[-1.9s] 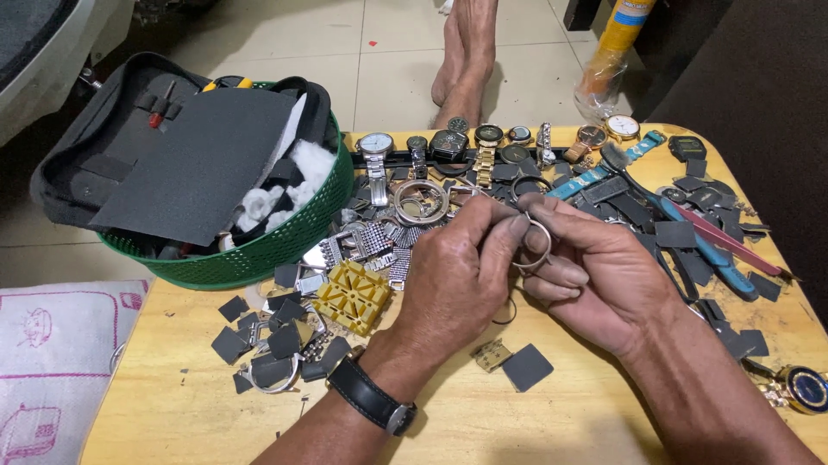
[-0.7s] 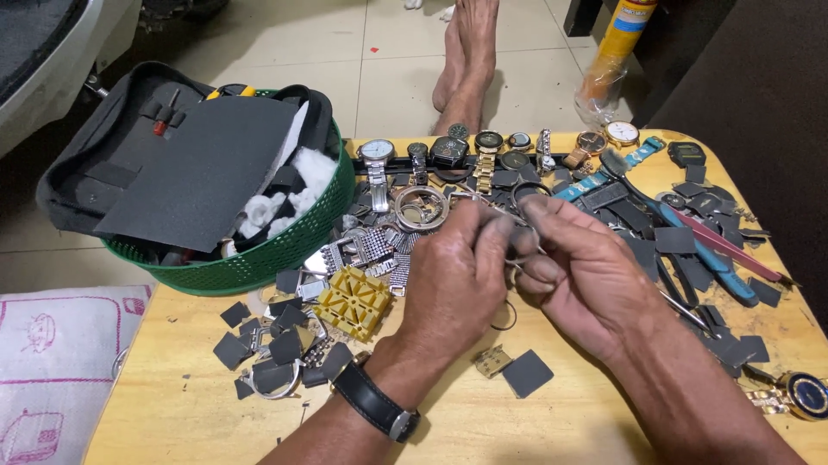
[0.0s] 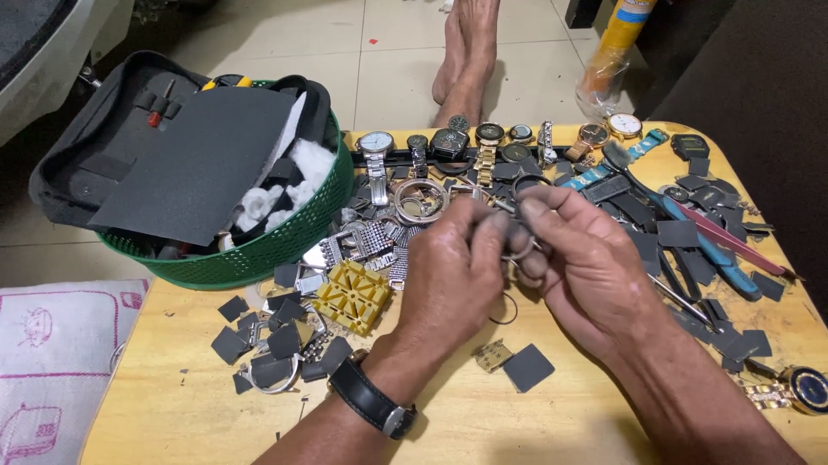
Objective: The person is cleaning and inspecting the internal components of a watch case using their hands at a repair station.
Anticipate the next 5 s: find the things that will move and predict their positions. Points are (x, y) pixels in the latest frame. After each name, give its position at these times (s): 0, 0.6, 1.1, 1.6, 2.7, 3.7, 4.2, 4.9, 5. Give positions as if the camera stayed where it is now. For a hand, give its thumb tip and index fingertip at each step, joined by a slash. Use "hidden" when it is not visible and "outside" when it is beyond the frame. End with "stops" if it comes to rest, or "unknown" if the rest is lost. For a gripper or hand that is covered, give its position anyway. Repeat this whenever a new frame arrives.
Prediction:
silver watch bezel ring: (515, 239) (510, 238) (504, 232) (507, 232) (502, 238) (495, 236) (494, 233) (493, 231) (505, 236)
small dark gray sandpaper piece: (517, 239) (510, 231) (501, 227) (506, 228) (496, 232) hidden hidden hidden (506, 236)
left hand: (502, 225)/(506, 236) (499, 225)/(497, 236) (492, 222)/(497, 231) (496, 223)/(504, 230) (486, 223)/(496, 229) (481, 217)/(486, 219) (478, 217)/(482, 214) (478, 219)/(484, 214) (488, 223)/(492, 233)
right hand: (538, 205)/(520, 195) (532, 206)/(518, 200) (525, 217)/(509, 198) (532, 209)/(515, 196) (521, 224)/(514, 199) (517, 230)/(509, 201) (519, 225)/(514, 198) (513, 229)/(517, 193) (520, 220)/(524, 195)

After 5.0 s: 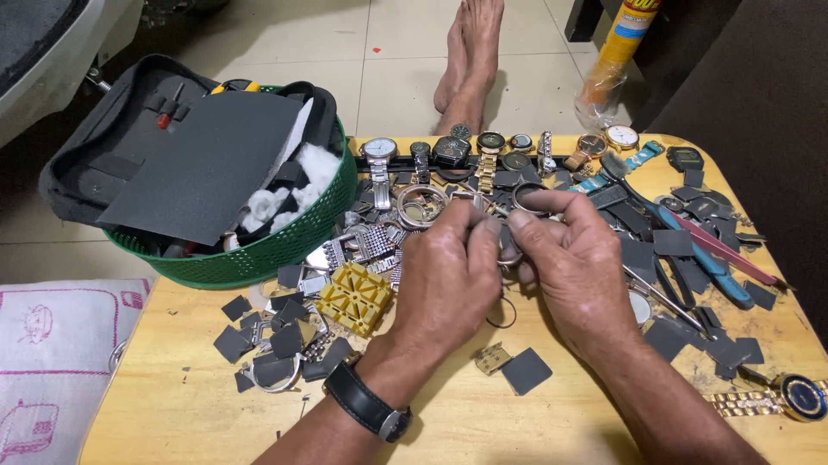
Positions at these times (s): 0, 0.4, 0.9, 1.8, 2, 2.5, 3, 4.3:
silver watch bezel ring: (506, 242) (507, 241) (493, 227) (508, 233) (508, 235) (506, 235) (499, 231) (513, 248)
left hand: (489, 228)/(492, 238) (493, 231)/(496, 233) (482, 223)/(480, 212) (502, 230)/(506, 212) (496, 229)/(506, 217) (493, 226)/(503, 213) (489, 224)/(494, 209) (500, 240)/(503, 239)

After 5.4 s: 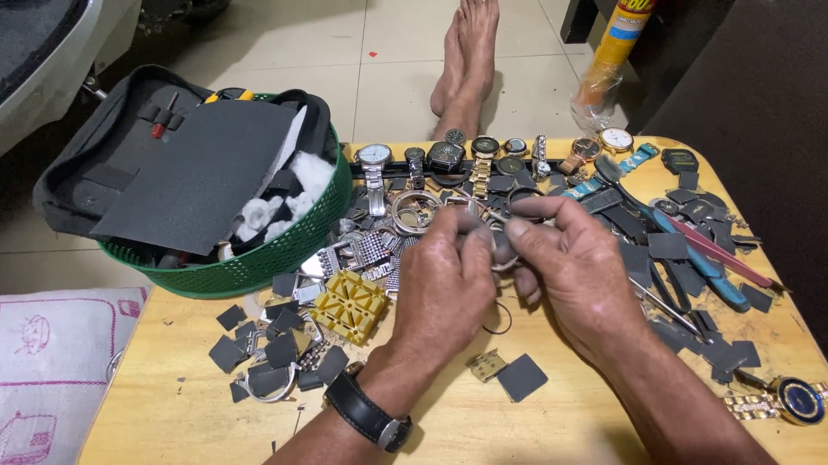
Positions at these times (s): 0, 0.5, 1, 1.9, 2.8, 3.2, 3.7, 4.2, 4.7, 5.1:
silver watch bezel ring: (501, 248) (491, 237) (499, 241) (497, 238) (518, 252) (503, 239) (512, 248) (503, 244) (506, 242) (494, 236)
left hand: (483, 240)/(487, 229) (469, 238)/(476, 213) (484, 246)/(483, 215) (483, 237)/(488, 223) (500, 245)/(512, 241) (487, 233)/(499, 219) (494, 238)/(511, 230) (485, 233)/(497, 224) (492, 238)/(503, 229) (480, 230)/(488, 218)
right hand: (520, 231)/(517, 206) (503, 250)/(510, 212) (519, 230)/(525, 207) (511, 240)/(520, 213) (529, 223)/(536, 200) (529, 227)/(531, 201) (533, 224)/(534, 198) (524, 234)/(528, 203) (528, 227)/(522, 212) (520, 238)/(517, 209)

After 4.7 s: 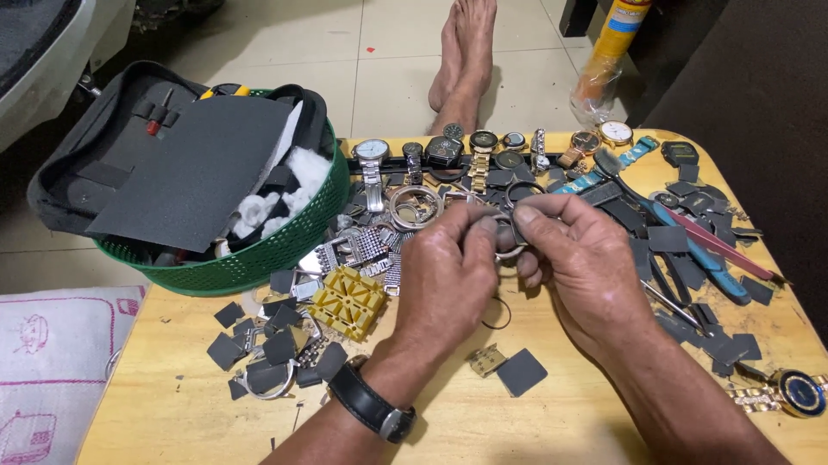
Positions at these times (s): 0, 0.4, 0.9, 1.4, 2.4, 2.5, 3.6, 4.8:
left hand: (491, 232)/(502, 223) (479, 224)/(486, 212) (505, 237)/(517, 231) (490, 229)/(501, 223) (499, 235)/(510, 231) (498, 235)/(509, 232) (495, 231)/(505, 227) (488, 230)/(495, 227)

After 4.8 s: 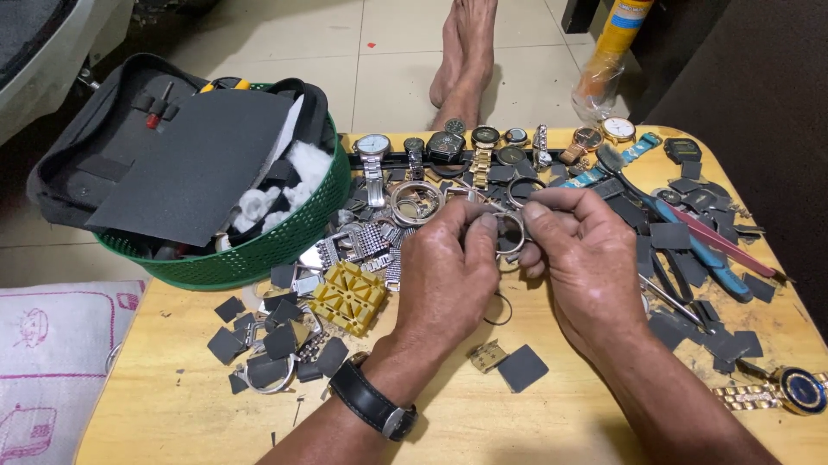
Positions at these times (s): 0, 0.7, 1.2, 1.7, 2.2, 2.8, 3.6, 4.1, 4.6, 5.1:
left hand: (489, 227)/(496, 225) (486, 224)/(496, 225) (489, 229)/(495, 205) (490, 228)/(487, 212) (492, 225)/(502, 207) (498, 224)/(511, 208) (484, 222)/(492, 204) (478, 220)/(478, 194) (495, 229)/(503, 217) (493, 232)/(501, 215)

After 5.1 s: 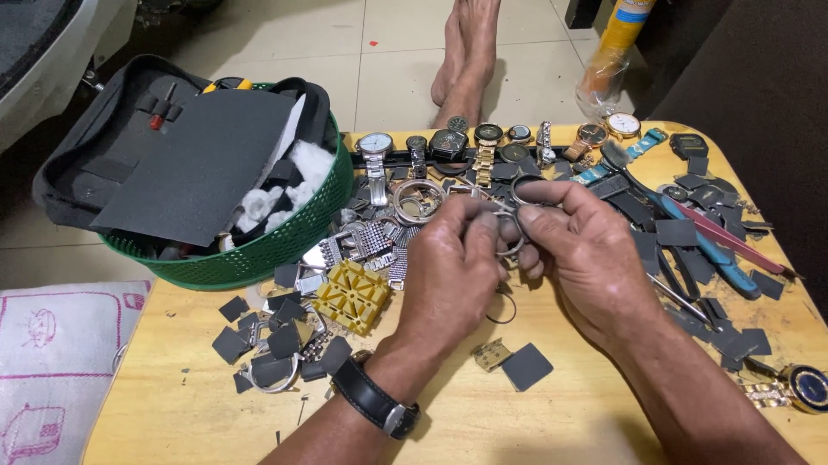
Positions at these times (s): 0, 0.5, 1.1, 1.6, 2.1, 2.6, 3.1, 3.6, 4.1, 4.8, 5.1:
left hand: (496, 229)/(503, 212) (502, 232)/(510, 230) (490, 223)/(494, 203) (494, 223)/(494, 209) (491, 226)/(498, 209) (479, 222)/(484, 200) (474, 219)/(475, 203) (483, 223)/(482, 203) (484, 223)/(487, 205) (484, 221)/(483, 199) (495, 223)/(493, 218)
right hand: (531, 217)/(524, 190) (527, 219)/(521, 196) (530, 222)/(518, 199) (530, 215)/(522, 193) (527, 215)/(526, 193) (522, 221)/(521, 197) (509, 230)/(511, 205) (516, 222)/(518, 200) (518, 224)/(511, 204) (526, 220)/(518, 196) (528, 214)/(527, 190)

